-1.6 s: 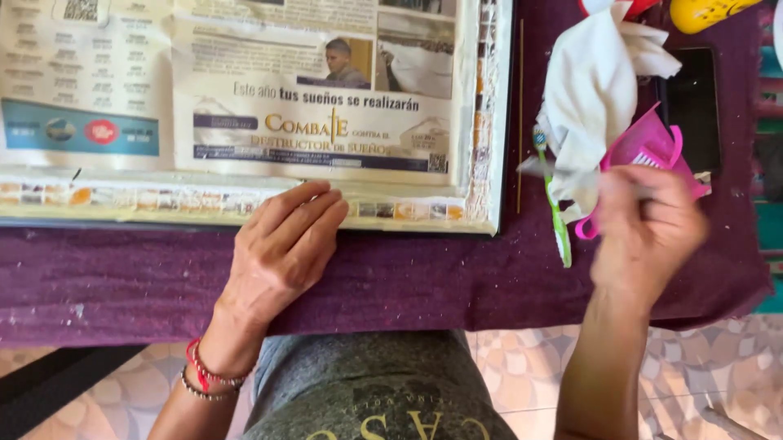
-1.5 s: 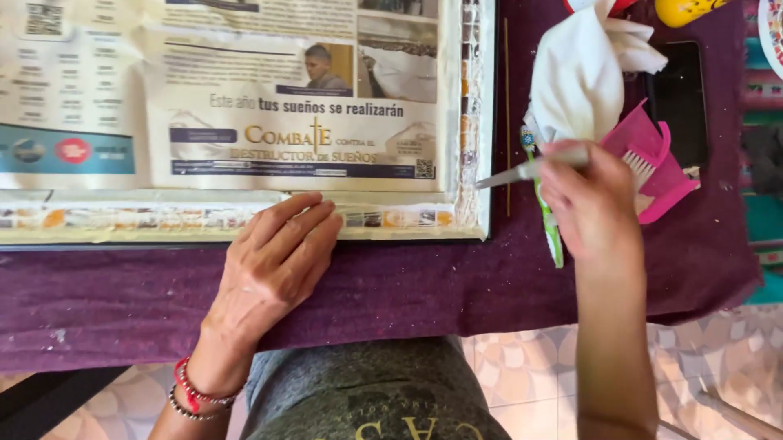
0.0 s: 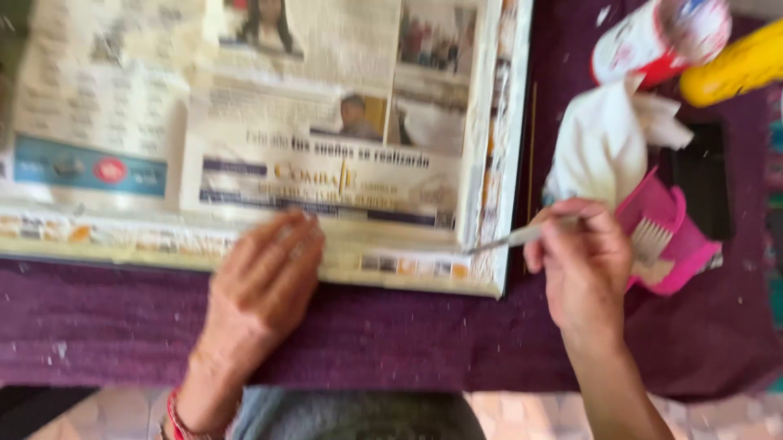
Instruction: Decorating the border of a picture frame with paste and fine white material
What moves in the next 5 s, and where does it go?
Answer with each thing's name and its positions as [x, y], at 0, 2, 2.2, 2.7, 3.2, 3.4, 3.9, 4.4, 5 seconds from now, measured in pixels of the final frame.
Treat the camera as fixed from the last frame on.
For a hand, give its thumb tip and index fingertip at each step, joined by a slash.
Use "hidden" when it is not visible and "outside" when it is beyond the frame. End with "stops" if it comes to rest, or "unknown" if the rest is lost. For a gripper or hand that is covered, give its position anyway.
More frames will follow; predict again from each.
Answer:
gray craft knife: [524, 236] hidden [489, 235] [529, 191] [526, 173] [514, 182] [506, 196] [504, 200] [512, 197]
left hand: [319, 253]/[321, 238] [283, 302]/[305, 272] [269, 327]/[278, 300] [322, 299]/[320, 281] [335, 295]/[328, 282] stops
right hand: [550, 226]/[557, 215] [489, 217]/[499, 206] [498, 238]/[512, 232] [542, 165]/[537, 142] [532, 145]/[541, 130] [520, 152]/[528, 138] [508, 166]/[519, 151] [508, 168]/[520, 156] [515, 169]/[522, 156]

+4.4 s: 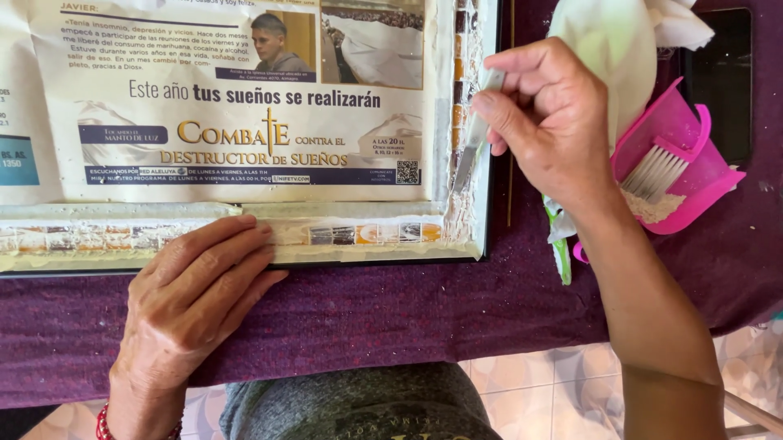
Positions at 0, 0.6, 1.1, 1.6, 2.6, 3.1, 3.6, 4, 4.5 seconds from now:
gray craft knife: [476, 128] [486, 124] [492, 122] [488, 132] [476, 148] [469, 167] [471, 164] [471, 164] [481, 158]
right hand: [478, 87]/[491, 67] [487, 87]/[495, 67] [491, 86]/[496, 66] [483, 101]/[494, 77] [475, 115]/[489, 92] [468, 136]/[476, 116] [469, 137]/[480, 115] [472, 132]/[484, 108] [477, 127]/[489, 106]

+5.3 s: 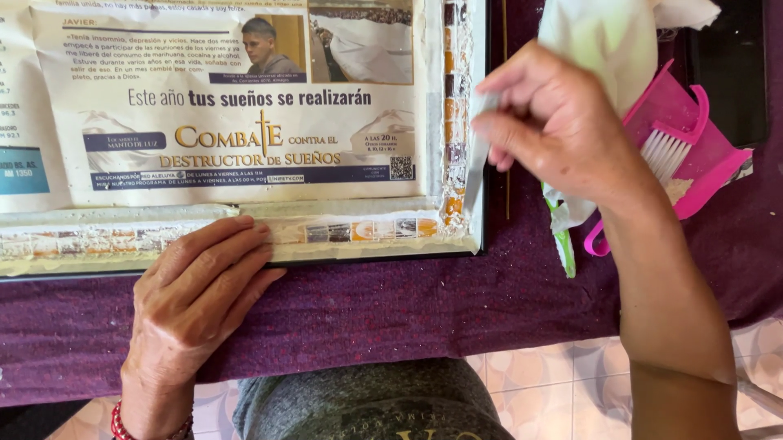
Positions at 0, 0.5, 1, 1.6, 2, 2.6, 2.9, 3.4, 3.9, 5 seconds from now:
gray craft knife: [478, 152] [479, 151] [475, 161] [473, 165] [470, 168] [466, 178] [474, 176] [482, 143] [486, 129] [472, 175]
right hand: [473, 124]/[478, 98] [473, 132]/[481, 108] [471, 137]/[480, 112] [469, 139]/[479, 114] [468, 145]/[474, 119] [465, 149]/[474, 121] [470, 148]/[476, 120] [482, 119]/[488, 94] [483, 104]/[492, 77] [471, 145]/[472, 117]

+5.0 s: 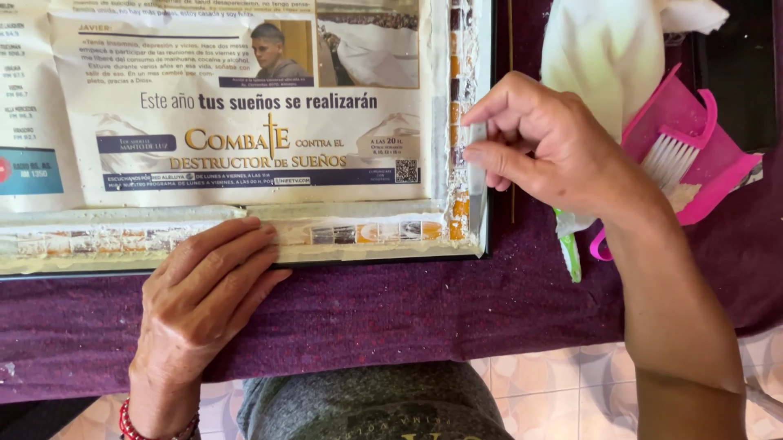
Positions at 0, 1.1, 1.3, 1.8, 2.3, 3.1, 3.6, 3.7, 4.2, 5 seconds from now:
gray craft knife: [476, 177] [468, 177] [465, 177] [468, 160] [466, 160] [456, 162] [500, 212] [502, 215] [489, 221] [487, 220]
right hand: [475, 148]/[476, 120] [470, 146]/[471, 120] [466, 149]/[470, 120] [469, 137]/[479, 109] [466, 134]/[482, 109] [461, 136]/[476, 111] [528, 216]/[528, 207] [522, 229]/[520, 218] [506, 234]/[501, 224] [505, 227]/[492, 223]

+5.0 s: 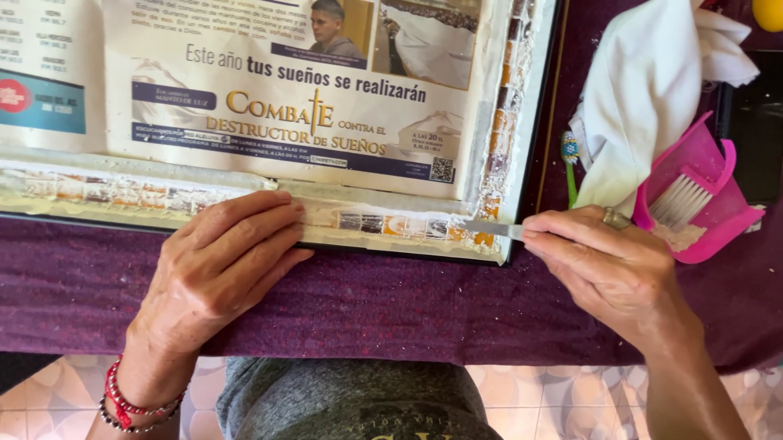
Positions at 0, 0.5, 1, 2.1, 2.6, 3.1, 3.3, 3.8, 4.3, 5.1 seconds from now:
gray craft knife: [519, 232] [487, 225] [489, 231] [452, 227] [471, 229] [433, 229] [453, 234] [417, 229] [431, 233] [408, 231]
right hand: [535, 242]/[525, 236] [507, 229]/[494, 223] [514, 242]/[507, 229] [467, 235]/[459, 232] [487, 236]/[478, 236] [460, 227]/[440, 233] [474, 239]/[456, 238] [460, 219]/[419, 228] [462, 231]/[435, 234] [441, 222]/[413, 226]

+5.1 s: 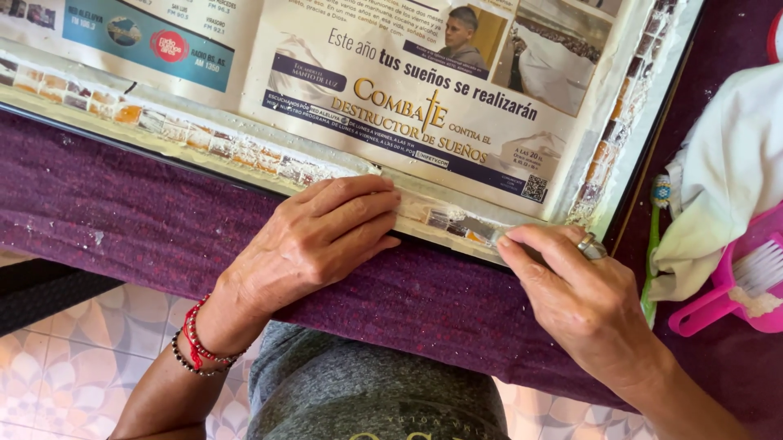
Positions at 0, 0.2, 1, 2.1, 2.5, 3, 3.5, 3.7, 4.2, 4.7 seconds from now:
gray craft knife: [500, 238] [490, 233] [507, 242] [473, 230] [489, 240] [468, 224] [477, 232] [466, 229] [476, 235] [454, 226]
right hand: [535, 236]/[508, 234] [520, 233]/[497, 226] [523, 247]/[507, 243] [481, 236]/[474, 228] [503, 244]/[489, 238] [484, 226]/[470, 223] [490, 237]/[479, 233] [478, 235]/[467, 229] [489, 241]/[477, 237] [469, 231]/[458, 226]

